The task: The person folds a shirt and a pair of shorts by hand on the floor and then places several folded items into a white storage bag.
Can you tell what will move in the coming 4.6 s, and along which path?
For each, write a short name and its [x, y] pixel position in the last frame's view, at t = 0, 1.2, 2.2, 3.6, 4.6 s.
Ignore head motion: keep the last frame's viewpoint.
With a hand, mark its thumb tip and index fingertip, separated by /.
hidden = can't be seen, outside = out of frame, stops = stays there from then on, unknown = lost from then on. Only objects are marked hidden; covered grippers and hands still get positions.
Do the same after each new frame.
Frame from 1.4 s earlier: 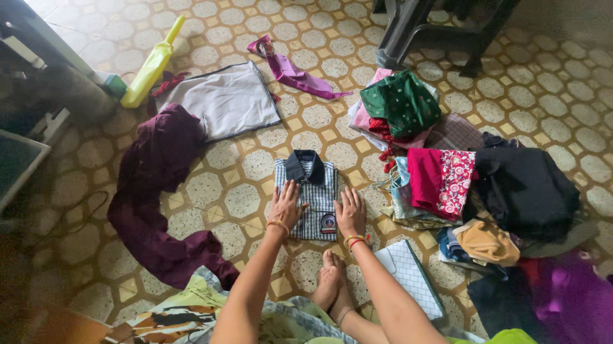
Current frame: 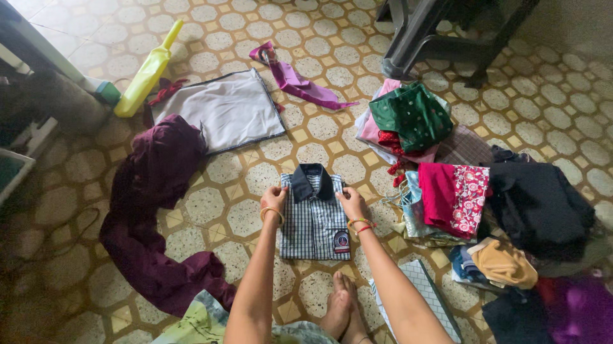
blue checked shirt with dark collar: [314, 214] [321, 213] [415, 178] [556, 218] [556, 218]
maroon pants: [142, 205] [142, 205] [142, 205] [142, 205] [174, 205]
left hand: [287, 188]/[281, 192] [314, 201]/[299, 184] [400, 171]/[382, 154] [220, 200]/[204, 190] [238, 119]/[238, 125]
right hand: [334, 189]/[341, 187] [326, 207]/[339, 196] [432, 175]/[437, 165] [374, 202]/[374, 179] [377, 205]/[379, 185]

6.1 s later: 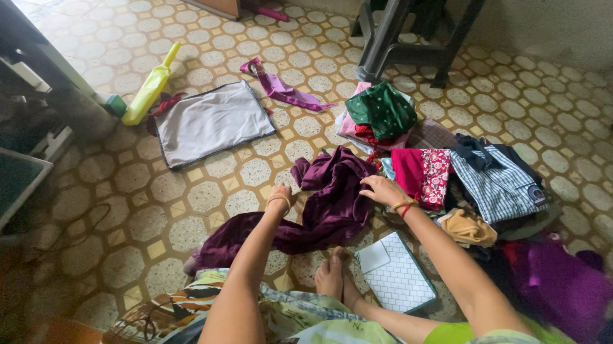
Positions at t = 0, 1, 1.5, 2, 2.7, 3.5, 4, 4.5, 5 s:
maroon pants: [326, 208] [326, 209] [328, 209] [329, 208] [339, 204] [339, 212] [332, 214] [330, 217] [327, 219]
left hand: [299, 197]/[289, 192] [280, 189]/[272, 186] [301, 208]/[296, 199] [282, 181]/[275, 191] [359, 163]/[364, 161] [354, 158]/[351, 141] [339, 151]/[338, 142] [333, 153]/[328, 145] [325, 150]/[322, 148]
right hand: [361, 193]/[362, 183] [360, 196]/[361, 186] [360, 198]/[361, 188] [359, 197]/[360, 186] [365, 170]/[368, 146] [365, 139]/[365, 138] [373, 139]/[368, 145] [346, 166]/[355, 158] [346, 158]/[349, 178]

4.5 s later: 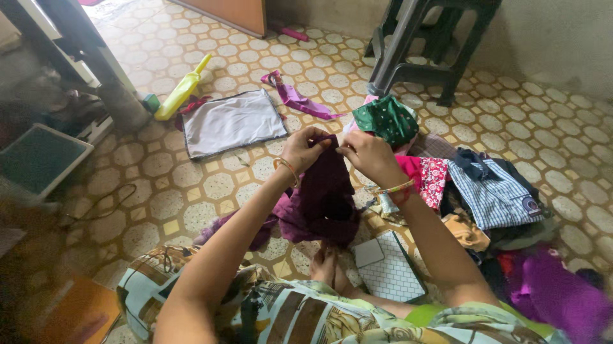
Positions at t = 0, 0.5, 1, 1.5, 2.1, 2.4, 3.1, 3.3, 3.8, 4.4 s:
maroon pants: [321, 196] [320, 202] [294, 200] [304, 199] [311, 210] [310, 212] [319, 194] [327, 187] [342, 163] [360, 150]
left hand: [328, 143]/[324, 136] [325, 146]/[323, 144] [278, 134]/[276, 133] [314, 147]/[315, 146] [333, 183]/[333, 181] [335, 190]/[339, 181] [336, 153]/[336, 141] [324, 158]/[323, 156] [278, 155]/[278, 155] [287, 138]/[280, 135]
right hand: [336, 151]/[344, 145] [336, 143]/[338, 160] [332, 152]/[334, 167] [367, 130]/[362, 139] [372, 156]/[375, 152] [382, 115]/[387, 100] [350, 144]/[345, 140] [364, 130]/[361, 132] [430, 95]/[426, 104] [428, 87]/[429, 98]

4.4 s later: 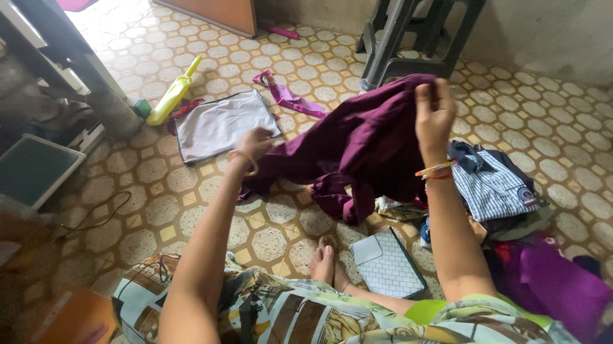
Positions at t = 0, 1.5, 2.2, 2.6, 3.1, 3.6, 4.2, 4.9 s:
maroon pants: [354, 148] [337, 145] [342, 150] [328, 172] [317, 158] [322, 156] [322, 171] [321, 175]
left hand: [281, 138]/[275, 136] [261, 99]/[262, 81] [233, 105]/[241, 103] [253, 113]/[251, 117] [238, 110]/[242, 112] [314, 119]/[304, 118] [335, 131]/[318, 125] [309, 140]/[317, 119]
right hand: [420, 83]/[422, 94] [440, 88]/[446, 83] [507, 114]/[494, 106] [410, 100]/[415, 103] [410, 100]/[409, 105] [349, 120]/[356, 108] [339, 128]/[339, 118] [364, 134]/[364, 132]

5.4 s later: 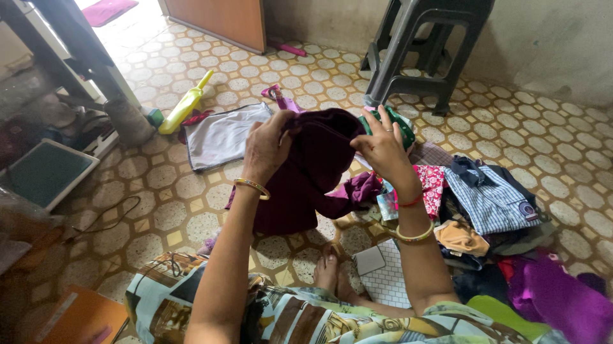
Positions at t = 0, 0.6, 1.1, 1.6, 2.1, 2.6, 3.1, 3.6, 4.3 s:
maroon pants: [306, 172] [325, 178] [333, 186] [335, 179] [358, 150] [391, 160] [390, 155] [382, 141] [396, 166]
left hand: [292, 129]/[291, 114] [314, 137]/[308, 122] [343, 156]/[332, 128] [304, 159]/[297, 132] [244, 163]/[249, 157] [350, 193]/[344, 176] [340, 196]/[331, 197] [283, 146]/[279, 134] [341, 197]/[333, 188]
right hand: [350, 145]/[353, 145] [371, 123]/[389, 127] [350, 146]/[353, 130] [347, 139]/[353, 122] [440, 100]/[454, 93] [439, 99]/[458, 88] [444, 104]/[466, 92] [469, 95]/[495, 85] [458, 97]/[483, 88]

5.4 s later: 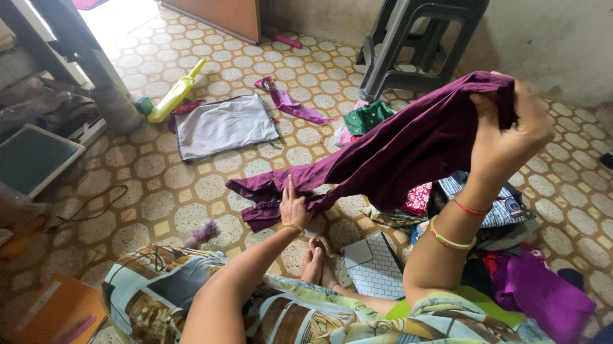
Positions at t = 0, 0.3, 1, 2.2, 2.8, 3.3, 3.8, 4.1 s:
maroon pants: [397, 153] [393, 153] [380, 148] [373, 148] [251, 161] [259, 196] [271, 189] [283, 195]
left hand: [311, 209]/[304, 204] [281, 183]/[276, 175] [252, 162]/[256, 156] [197, 165]/[194, 159] [117, 179]/[111, 175] [132, 199]/[119, 208] [285, 177]/[274, 155] [316, 223]/[312, 212]
right hand: [467, 95]/[495, 84] [480, 99]/[501, 79] [477, 99]/[503, 85] unknown

